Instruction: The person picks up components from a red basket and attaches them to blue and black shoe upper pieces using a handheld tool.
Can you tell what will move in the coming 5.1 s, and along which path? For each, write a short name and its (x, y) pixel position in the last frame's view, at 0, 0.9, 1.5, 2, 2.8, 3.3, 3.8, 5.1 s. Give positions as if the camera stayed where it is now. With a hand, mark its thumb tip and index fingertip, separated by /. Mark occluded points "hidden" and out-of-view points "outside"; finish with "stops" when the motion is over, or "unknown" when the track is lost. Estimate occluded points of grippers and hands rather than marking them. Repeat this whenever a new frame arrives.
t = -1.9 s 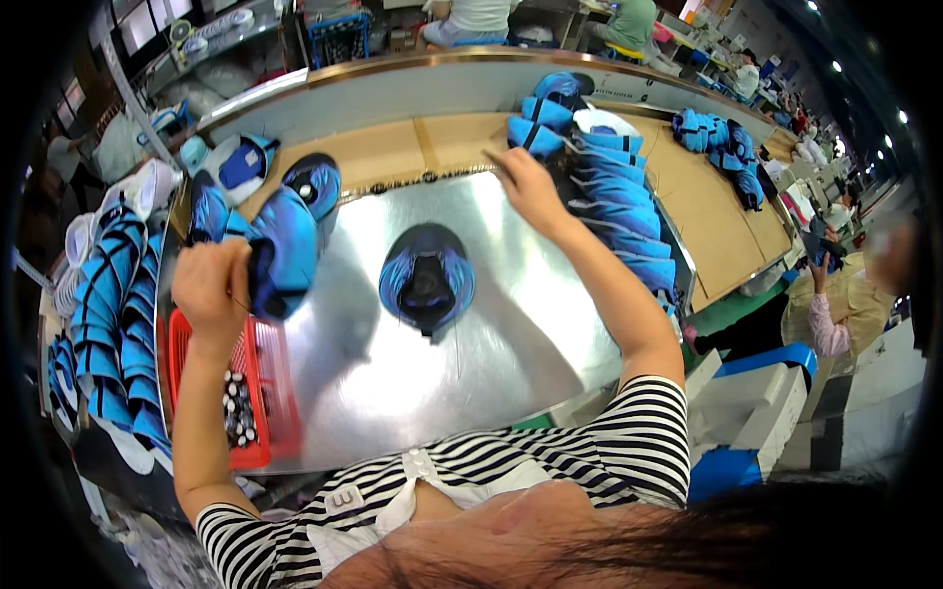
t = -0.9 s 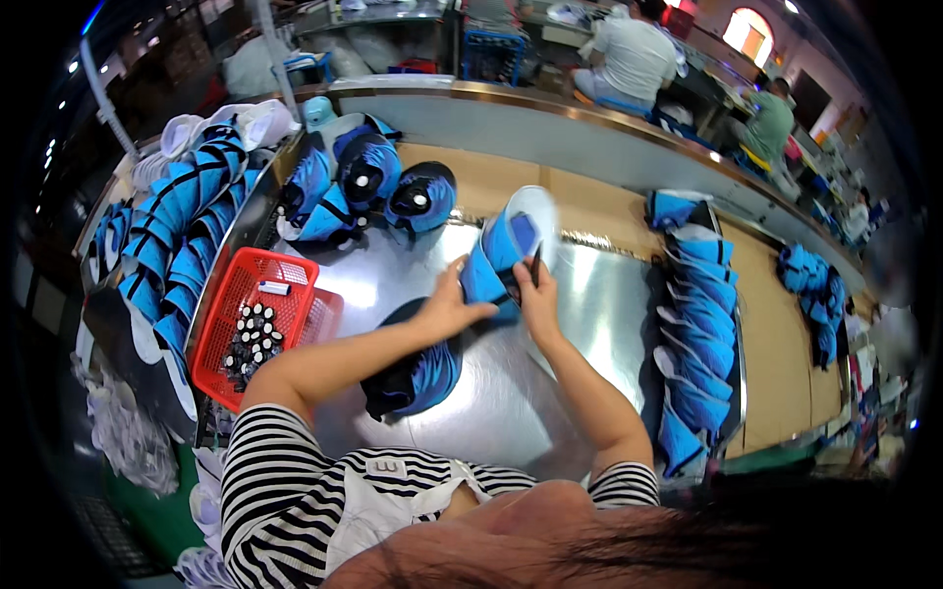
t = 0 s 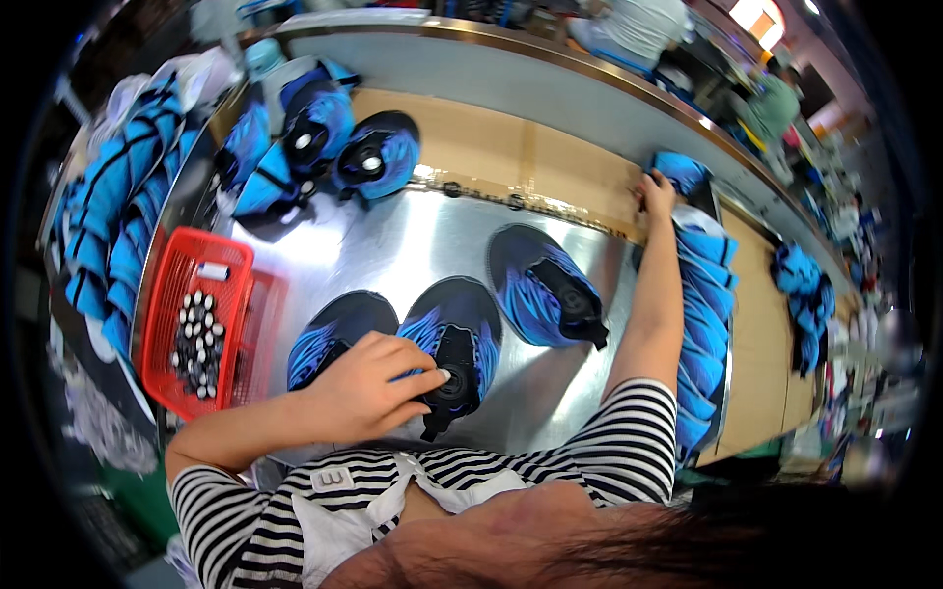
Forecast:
blue and black shoe upper: (451, 350) (412, 368) stops
blue and black shoe upper: (678, 174) (599, 259) stops
black thread snips: hidden hidden (410, 396) (370, 428) (348, 422) (365, 358) (404, 366) (401, 380)
round black lacing dial: hidden hidden (235, 307) (279, 389) (302, 397) (333, 365) (364, 367) hidden
left hand: (422, 414)/(442, 380) (228, 313)/(229, 298) (241, 322)/(237, 302) (281, 399)/(285, 369) (300, 410)/(302, 355) (292, 423)/(299, 415) (315, 399)/(305, 405) (319, 380)/(327, 381)
right hand: (644, 176)/(650, 169) (603, 358)/(592, 340) (358, 392)/(352, 379) (326, 411)/(324, 408) (328, 411)/(315, 403) (336, 368)/(340, 358) (369, 375)/(370, 361) (375, 379)/(377, 387)

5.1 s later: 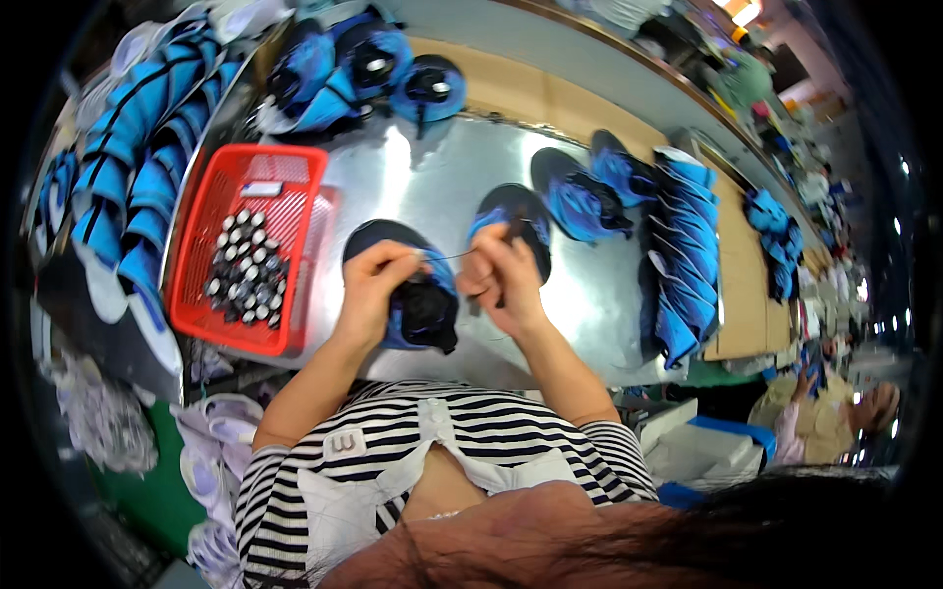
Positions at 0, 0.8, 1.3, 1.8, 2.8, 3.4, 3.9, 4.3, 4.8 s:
blue and black shoe upper: (404, 286) (404, 286) (404, 286) (404, 286) (404, 286) (399, 334) (392, 294) stops
black thread snips: (510, 236) (530, 242) (510, 260) (486, 267) (473, 285) (493, 268) (511, 252) (502, 282) (476, 298)
left hand: (414, 262)/(419, 263) (445, 280)/(444, 271) (433, 280)/(442, 275) (434, 277)/(445, 275) (446, 285)/(444, 281) (408, 280)/(417, 294) (431, 263)/(436, 257) (442, 287)/(451, 281) (441, 287)/(439, 289)
right hand: (486, 239)/(486, 247) (489, 248)/(488, 238) (466, 282)/(464, 279) (476, 278)/(470, 283) (478, 306)/(468, 261) (499, 261)/(504, 249) (473, 260)/(469, 267) (474, 282)/(473, 274) (468, 323)/(459, 289)

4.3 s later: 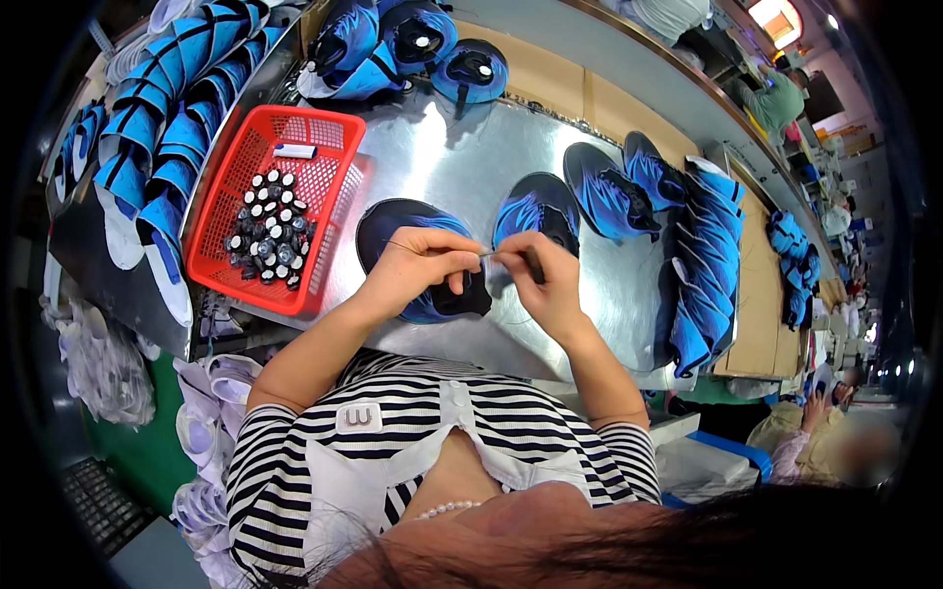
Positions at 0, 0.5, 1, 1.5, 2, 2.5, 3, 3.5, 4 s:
blue and black shoe upper: (423, 261) (423, 261) (427, 268) (373, 49) (334, 58) stops
blue and black shoe upper: (536, 221) (536, 221) (536, 221) (536, 221) (464, 229) (436, 223) (466, 266) stops
blue and black shoe upper: (609, 193) (609, 193) (609, 193) (610, 192) (587, 200) stops
black thread snips: (533, 265) (505, 278) (525, 246) hidden hidden hidden (541, 246) (523, 275) (503, 272)
round black lacing dial: hidden hidden hidden hidden hidden (431, 186) (456, 241) (452, 241) (457, 267)
left hand: (474, 262)/(483, 258) (472, 263)/(469, 265) (449, 249)/(452, 269) (337, 27)/(346, 9) (296, 184)/(294, 173) (424, 201)/(429, 181) (449, 224)/(462, 224) (442, 241)/(452, 222) (445, 267)/(450, 234)
right hand: (506, 262)/(506, 253) (494, 302)/(490, 266) (533, 250)/(534, 238) (647, 202)/(653, 189) (507, 266)/(496, 245) (467, 272)/(453, 258) (497, 253)/(495, 253) (485, 264)/(489, 267) (466, 281)/(473, 266)

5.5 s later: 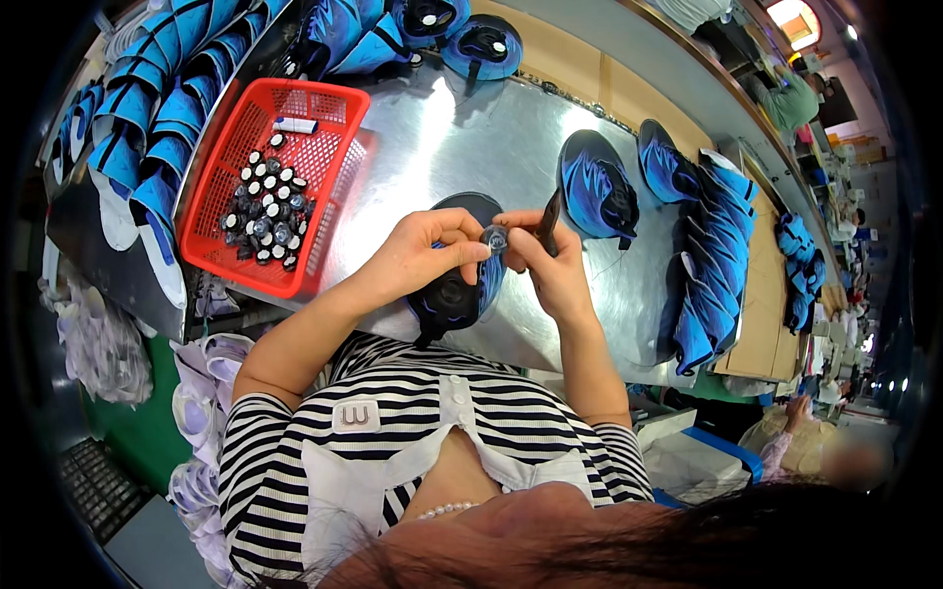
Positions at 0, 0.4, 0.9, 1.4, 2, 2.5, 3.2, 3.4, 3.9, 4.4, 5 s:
black thread snips: (550, 219) (517, 254) (600, 214) (581, 247) (556, 285) (550, 270) (516, 262) (533, 240) (527, 249) (519, 260) (503, 277)
left hand: (480, 252)/(478, 251) (491, 244)/(494, 240) (486, 236)/(489, 218) (489, 201)/(492, 207) (491, 252)/(484, 258) (492, 255)/(497, 253) (492, 261)/(482, 259) (492, 246)/(483, 256) (453, 209)/(464, 219) (492, 260)/(498, 259) (482, 253)/(481, 257)
right hand: (512, 235)/(502, 222) (498, 235)/(498, 235) (572, 215)/(562, 218) (506, 314)/(477, 295) (563, 258)/(560, 239) (515, 268)/(523, 258) (521, 282)/(518, 235) (540, 259)/(541, 240) (469, 263)/(468, 248) (527, 255)/(523, 241) (513, 288)/(514, 260)

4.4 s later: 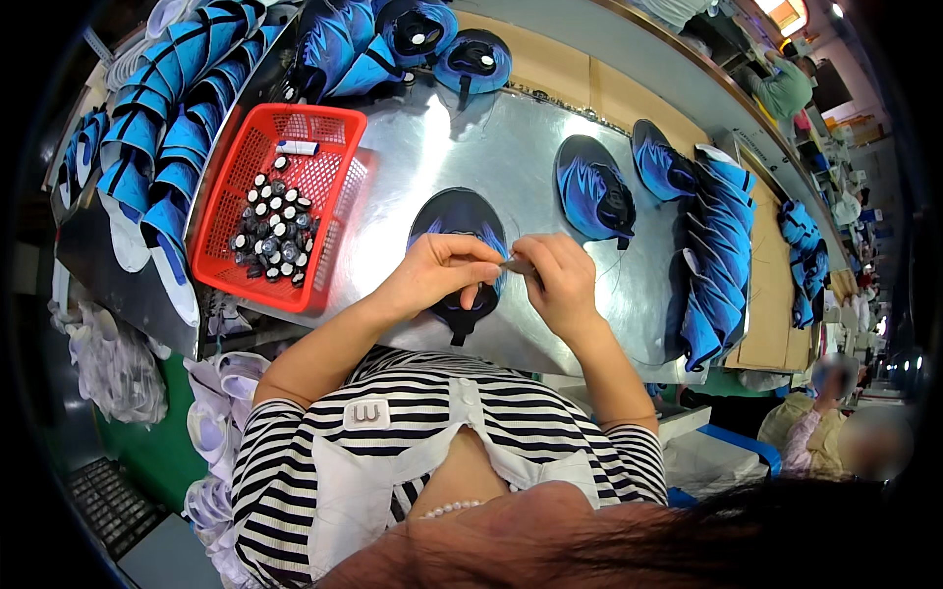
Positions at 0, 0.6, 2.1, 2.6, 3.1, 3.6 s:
blue and black shoe upper: (595, 190) (595, 190) (521, 217) (457, 253) stops
blue and black shoe upper: (663, 163) (663, 163) (595, 192) (584, 212) stops
black thread snips: (517, 267) (504, 284) hidden (555, 287) (525, 255) (553, 251)
round black lacing dial: hidden hidden hidden hidden (282, 148) (461, 221)
left hand: (491, 268)/(496, 267) (481, 262)/(481, 266) (519, 277)/(563, 222) (302, 189)/(306, 177) (292, 157)/(294, 141) (451, 221)/(462, 199)
right hand: (525, 262)/(520, 247) (513, 294)/(513, 267) (588, 224)/(599, 215) (548, 280)/(537, 247) (489, 262)/(489, 253) (508, 252)/(503, 252)

